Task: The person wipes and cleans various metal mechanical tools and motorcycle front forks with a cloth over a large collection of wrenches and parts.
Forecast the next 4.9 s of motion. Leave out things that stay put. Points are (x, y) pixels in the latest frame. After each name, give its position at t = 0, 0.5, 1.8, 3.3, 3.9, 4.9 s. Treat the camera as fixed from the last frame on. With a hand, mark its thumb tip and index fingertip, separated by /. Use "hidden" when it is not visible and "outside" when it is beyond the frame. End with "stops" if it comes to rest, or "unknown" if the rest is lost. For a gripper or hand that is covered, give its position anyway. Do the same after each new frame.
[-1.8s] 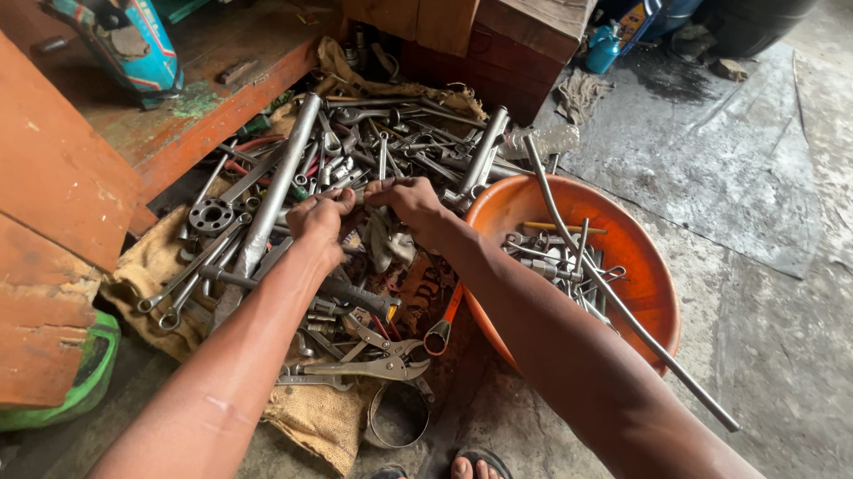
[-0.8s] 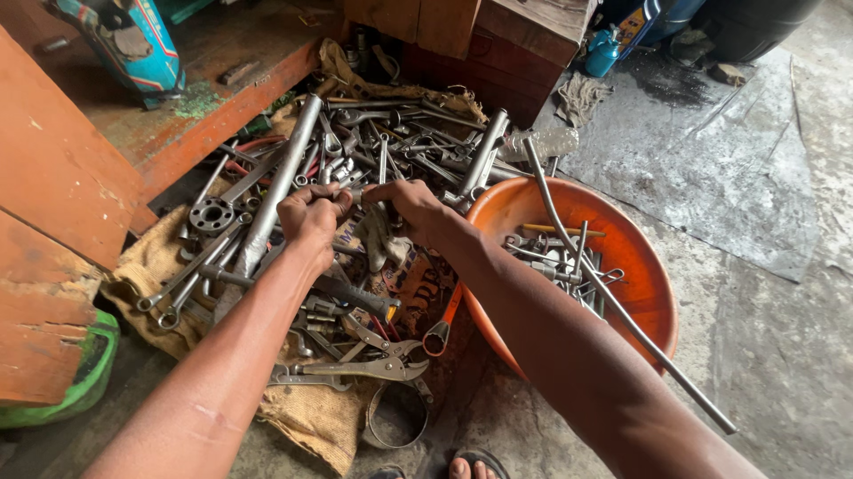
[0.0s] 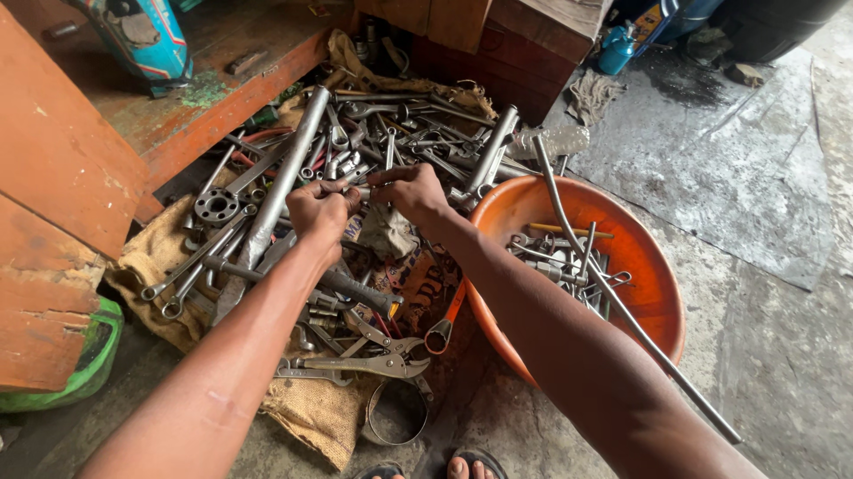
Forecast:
dirty grey cloth: (389, 233) (392, 237) (423, 235) (410, 232) (401, 232) (390, 230)
small metal socket: (357, 192) (358, 185) (381, 194) (383, 182) (387, 180) (369, 187)
left hand: (344, 203)/(347, 189) (371, 195)/(362, 174) (375, 214)/(374, 196) (395, 186)/(397, 166) (381, 162)/(374, 158) (368, 185)/(370, 183)
right hand: (375, 194)/(369, 185) (392, 184)/(376, 186) (405, 187)/(400, 187) (407, 187)/(398, 191) (388, 177)/(394, 176) (387, 188)/(376, 187)

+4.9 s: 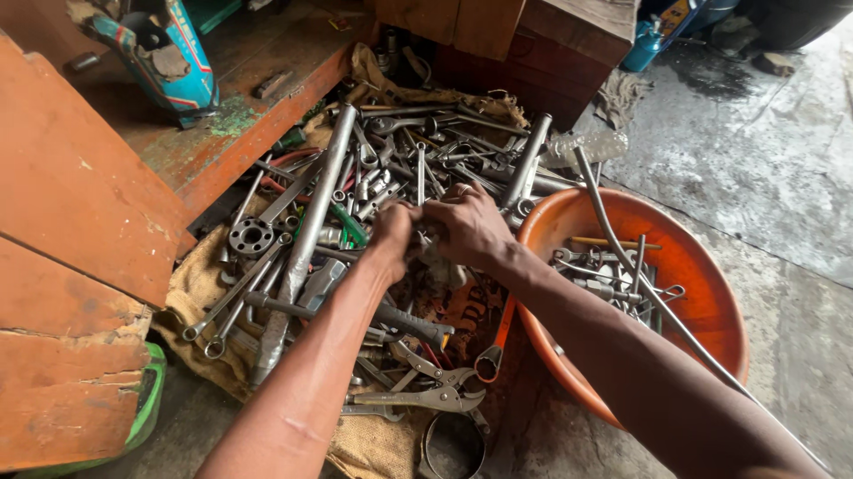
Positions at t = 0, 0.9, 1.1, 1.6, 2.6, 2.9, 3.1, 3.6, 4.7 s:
dirty grey cloth: (443, 263) (460, 262) (461, 265) (460, 268) (474, 284) (470, 294) (452, 305) (469, 213) (441, 228)
small metal socket: (417, 220) (436, 215) (431, 225) (444, 219) (450, 196) hidden hidden hidden hidden
left hand: (415, 216)/(416, 214) (416, 185)/(433, 216) (425, 222)/(432, 217) (439, 225)/(457, 212) (453, 203)/(458, 202) (385, 264)/(383, 250) (399, 267)/(398, 259) (443, 251)/(429, 269) (417, 209)/(417, 246)
right hand: (437, 220)/(426, 220) (447, 217)/(437, 209) (450, 228)/(444, 223) (451, 217)/(450, 218) (465, 231)/(463, 239) (463, 278)/(448, 255) (452, 312)/(455, 298) (467, 208)/(464, 203) (452, 209)/(434, 221)

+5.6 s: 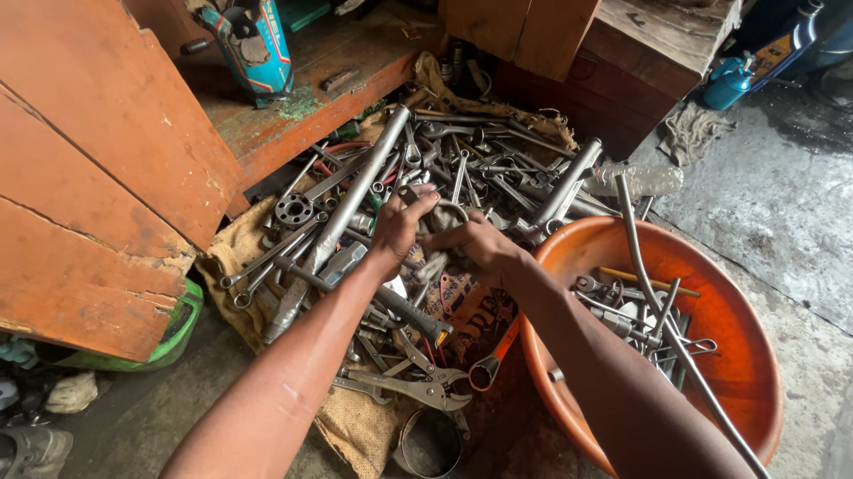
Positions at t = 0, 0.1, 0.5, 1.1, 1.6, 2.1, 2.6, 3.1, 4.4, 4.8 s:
dirty grey cloth: (437, 242) (448, 242) (433, 213) (435, 224) (454, 257) (428, 224) (428, 226) (463, 248) (456, 222) (488, 220)
dark steel wrench: (421, 217) (421, 224) (413, 217) (422, 227) (428, 232) (423, 233) (416, 230) (422, 230) (436, 235) (398, 220)
left hand: (431, 198)/(427, 199) (433, 196)/(430, 203) (412, 188)/(400, 221) (416, 202)/(409, 222) (424, 206)/(408, 226) (411, 196)/(400, 215) (407, 205)/(403, 222) (420, 198)/(407, 218) (429, 215)/(434, 244) (416, 199)/(406, 222)
right hand: (434, 240)/(434, 240) (433, 233)/(433, 244) (425, 234)/(431, 199) (439, 254)/(440, 231) (434, 251)/(435, 265) (430, 250)/(432, 249) (440, 247)/(440, 247) (438, 232)/(434, 248) (446, 228)/(443, 247) (528, 190)/(501, 201)

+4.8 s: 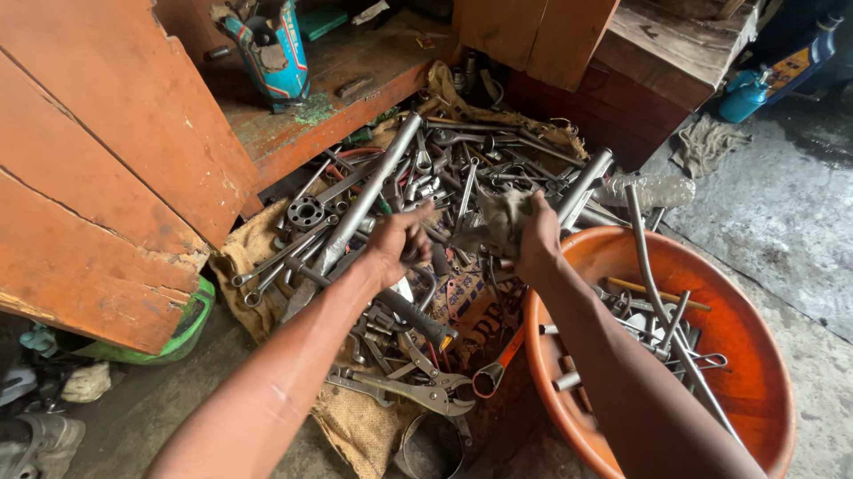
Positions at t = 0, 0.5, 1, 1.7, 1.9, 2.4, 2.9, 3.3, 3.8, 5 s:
dirty grey cloth: (496, 222) (464, 195) (517, 203) (472, 226) (496, 223) (483, 238) (482, 246) (482, 243) (506, 252) (435, 244)
dark steel wrench: (407, 221) (443, 235) (461, 242) (470, 253) (484, 247) (469, 246) (440, 241) (436, 251) (426, 244) (422, 240)
left hand: (425, 200)/(414, 223) (445, 204)/(443, 243) (456, 248)/(443, 256) (474, 285)/(472, 278) (492, 286)/(476, 268) (433, 264)/(430, 280) (418, 243)/(415, 264) (415, 251)/(415, 266) (436, 231)/(420, 241) (427, 240)/(421, 247)
right hand: (536, 194)/(509, 205) (453, 201)/(453, 209) (526, 186)/(517, 189) (491, 193)/(479, 202) (511, 173)/(485, 192) (483, 218)/(492, 232) (472, 213)/(461, 228) (465, 246)/(458, 244) (508, 215)/(493, 236) (422, 239)/(428, 246)

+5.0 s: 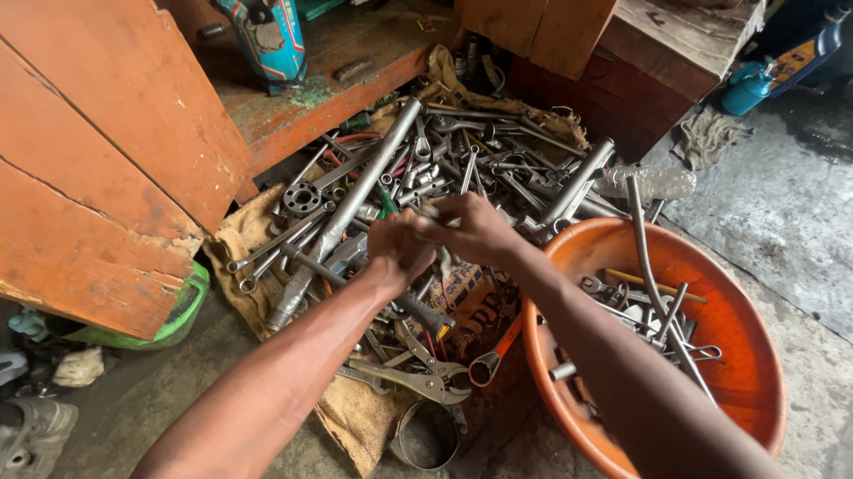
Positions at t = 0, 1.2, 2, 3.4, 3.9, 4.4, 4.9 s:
dirty grey cloth: (437, 233) (453, 231) (461, 245) (465, 238) (468, 236) (463, 262) (474, 268)
dark steel wrench: (424, 229) (439, 211) (452, 212) hidden (592, 285) stops
left hand: (428, 229)/(421, 236) (404, 226)/(405, 232) (409, 227)/(408, 230) (450, 194)/(440, 232) (446, 193)/(474, 224) (285, 241)/(286, 233) (275, 245)/(275, 249)
right hand: (424, 227)/(430, 235) (449, 199)/(456, 224) (487, 170)/(479, 196) (506, 164)/(492, 180) (470, 204)/(473, 193) (448, 242)/(458, 265) (476, 256)/(485, 265)

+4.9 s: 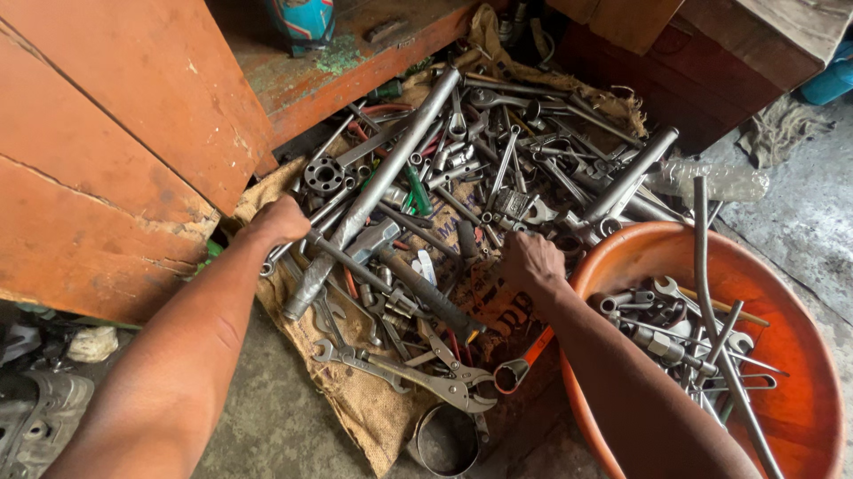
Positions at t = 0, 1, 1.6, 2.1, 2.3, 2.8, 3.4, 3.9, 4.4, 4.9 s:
dirty grey cloth: (508, 265) (474, 219) (550, 165) (490, 230) (482, 244) (525, 219) (530, 256) (508, 269) (479, 282) (464, 274)
long silver combination wrench: (309, 224) (512, 247) (539, 278) (532, 222) (506, 214) (466, 220) (457, 243) (430, 245) (408, 220) (399, 219)
left hand: (297, 229)/(297, 233) (471, 251)/(463, 233) (441, 199)/(492, 230) (456, 173)/(479, 208) (486, 173)/(498, 208) (458, 184)/(465, 189) (415, 184)/(429, 184) (405, 163)/(420, 185) (372, 143)/(411, 158) (353, 158)/(396, 161)
right hand: (510, 252)/(519, 262) (474, 204)/(467, 199) (560, 165)/(540, 158) (479, 231)/(466, 216) (471, 246)/(457, 215) (529, 207)/(531, 195) (519, 253)/(516, 232) (531, 229)/(512, 222) (482, 246)/(471, 245) (491, 222)/(477, 211)

